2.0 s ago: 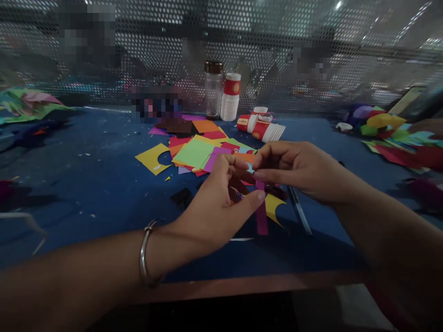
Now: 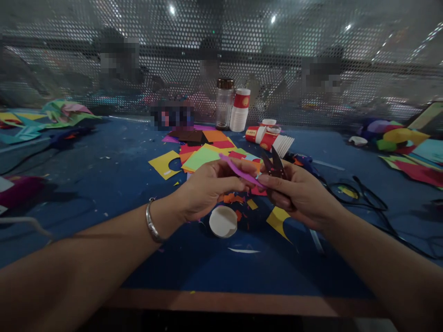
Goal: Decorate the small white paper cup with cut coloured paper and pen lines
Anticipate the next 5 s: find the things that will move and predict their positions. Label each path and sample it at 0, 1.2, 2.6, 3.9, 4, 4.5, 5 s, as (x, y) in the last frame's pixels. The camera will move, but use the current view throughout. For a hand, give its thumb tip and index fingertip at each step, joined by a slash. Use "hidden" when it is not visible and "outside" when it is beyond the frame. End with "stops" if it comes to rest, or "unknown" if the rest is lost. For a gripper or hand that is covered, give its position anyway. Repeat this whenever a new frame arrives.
purple paper strip: (242, 172) (231, 165) (239, 173) (231, 165) (230, 166) (230, 167) (233, 160)
scissors with dark red handles: (275, 169) (266, 186) (265, 179) (263, 177) (263, 177) (260, 175) (261, 172)
left hand: (253, 186)/(254, 170) (248, 169)/(244, 174) (257, 187)/(255, 182) (250, 170)/(248, 172) (249, 171)/(249, 175) (244, 170)/(249, 173) (243, 173)/(235, 172)
right hand: (252, 181)/(260, 174) (253, 173)/(261, 188) (249, 178)/(256, 172) (250, 180)/(254, 180) (250, 180)/(254, 180) (255, 174)/(258, 182) (254, 175)/(258, 179)

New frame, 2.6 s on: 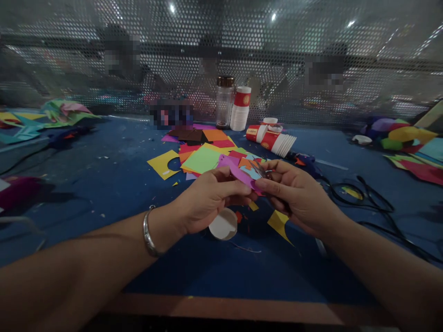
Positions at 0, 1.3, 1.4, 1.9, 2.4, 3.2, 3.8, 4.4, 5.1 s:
purple paper strip: (239, 173) (231, 165) (230, 166) (229, 167) (233, 160) (237, 166) (240, 168) stops
scissors with dark red handles: (267, 180) (265, 178) (264, 178) (261, 176) (262, 173) (257, 176) (258, 180) stops
left hand: (257, 188)/(256, 183) (250, 170)/(249, 173) (249, 171)/(250, 176) (244, 170)/(250, 174) (244, 173)/(235, 172) (251, 176)/(235, 161) (253, 182)/(240, 182) (261, 184)/(242, 181) (266, 186)/(247, 180)
right hand: (250, 179)/(257, 172) (251, 181)/(254, 180) (251, 180)/(255, 180) (256, 174)/(259, 182) (254, 176)/(259, 179) (248, 184)/(253, 182) (247, 186)/(253, 184) (251, 183)/(255, 183) (250, 184)/(256, 187)

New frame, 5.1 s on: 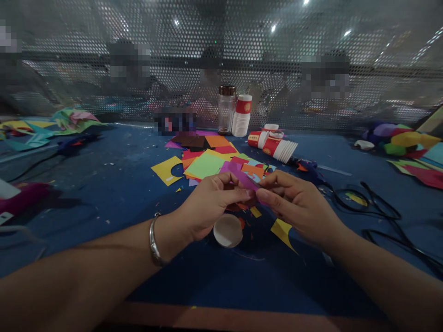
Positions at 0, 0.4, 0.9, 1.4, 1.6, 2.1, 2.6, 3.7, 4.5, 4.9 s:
purple paper strip: (242, 177) (242, 178) (244, 181) (245, 181) (245, 181) (236, 165) (251, 190) (228, 181) (221, 199) (221, 199)
scissors with dark red handles: (261, 187) (260, 189) (261, 189) (260, 189) (259, 188) (259, 184) (268, 193) (263, 191) (270, 203) (272, 204)
left hand: (268, 194)/(249, 187) (270, 196)/(255, 187) (275, 197)/(257, 190) (262, 199)/(256, 193) (265, 199)/(253, 194) (242, 182)/(229, 162) (253, 210)/(264, 185) (232, 191)/(243, 176) (207, 187)/(208, 184) (212, 204)/(210, 193)
right hand: (253, 191)/(259, 194) (253, 191)/(258, 196) (253, 189)/(258, 196) (252, 188)/(257, 195) (250, 186)/(257, 192) (252, 186)/(259, 191) (248, 196)/(246, 195) (254, 199)/(263, 197) (261, 210)/(269, 207) (260, 210)/(269, 207)

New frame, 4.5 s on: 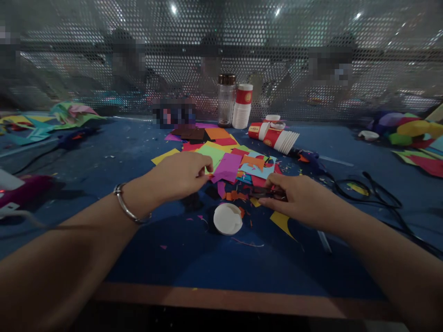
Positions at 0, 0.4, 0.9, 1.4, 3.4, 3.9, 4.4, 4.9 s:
scissors with dark red handles: (270, 192) (272, 193) (271, 195) (270, 195) (277, 205) stops
small black paper piece: hidden hidden (192, 202) (192, 202) (228, 169) stops
blue hot glue gun: (311, 160) (311, 160) (311, 160) (311, 160) hidden (320, 151) (305, 150) (279, 148)
left hand: (207, 178)/(209, 175) (212, 194)/(210, 184) (199, 185)/(201, 184) (190, 197)/(190, 195) (229, 171)/(222, 170) (229, 171)/(226, 165) (230, 172)/(230, 157) (231, 174)/(230, 160)

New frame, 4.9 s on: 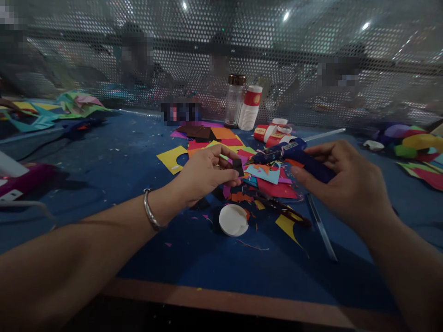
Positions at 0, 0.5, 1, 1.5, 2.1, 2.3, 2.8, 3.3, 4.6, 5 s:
small black paper piece: (237, 167) (238, 168) (238, 168) (237, 168) (237, 164) (239, 163) (237, 162) (239, 163) (220, 144) (221, 145)
blue hot glue gun: (291, 152) (287, 153) (288, 151) (288, 151) (288, 149) (296, 146) (342, 149) (317, 162) (315, 167) (315, 167)
left hand: (239, 175)/(238, 161) (241, 177)/(240, 163) (240, 177)/(239, 163) (239, 177)/(238, 162) (237, 170)/(234, 158) (238, 168)/(234, 156) (236, 168)/(234, 154) (237, 169)/(237, 154) (223, 150)/(218, 136) (223, 151)/(218, 138)
right hand: (292, 170)/(304, 158) (291, 171)/(301, 159) (293, 169)/(303, 158) (295, 170)/(303, 158) (292, 170)/(299, 160) (298, 164)/(309, 154) (343, 156)/(363, 157) (313, 161)/(323, 167) (224, 180)/(222, 174) (230, 179)/(225, 172)

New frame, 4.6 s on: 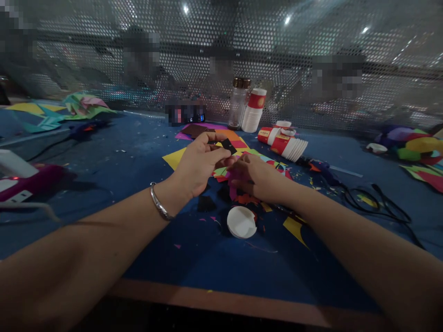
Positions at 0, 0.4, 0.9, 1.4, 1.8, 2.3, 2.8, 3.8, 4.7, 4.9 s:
purple paper strip: (233, 191) (232, 188) (228, 195) (227, 195) (244, 174) (249, 167) (249, 167) (251, 167) stops
small black paper piece: (228, 147) (228, 148) (227, 149) (230, 151) (230, 155) (240, 170) (241, 170) (242, 172) stops
left hand: (230, 153)/(225, 138) (230, 153)/(225, 140) (230, 155)/(226, 142) (232, 157)/(228, 144) (231, 162)/(230, 149) (237, 174)/(243, 163) (239, 172)/(246, 164) (247, 171)/(246, 162) (249, 176)/(249, 169) (247, 172)/(248, 166)
right hand: (230, 182)/(227, 176) (235, 181)/(230, 173) (238, 191)/(234, 189) (235, 192)/(234, 195) (249, 179)/(248, 182) (258, 166)/(256, 170) (256, 170)/(252, 174) (250, 171)/(251, 160) stops

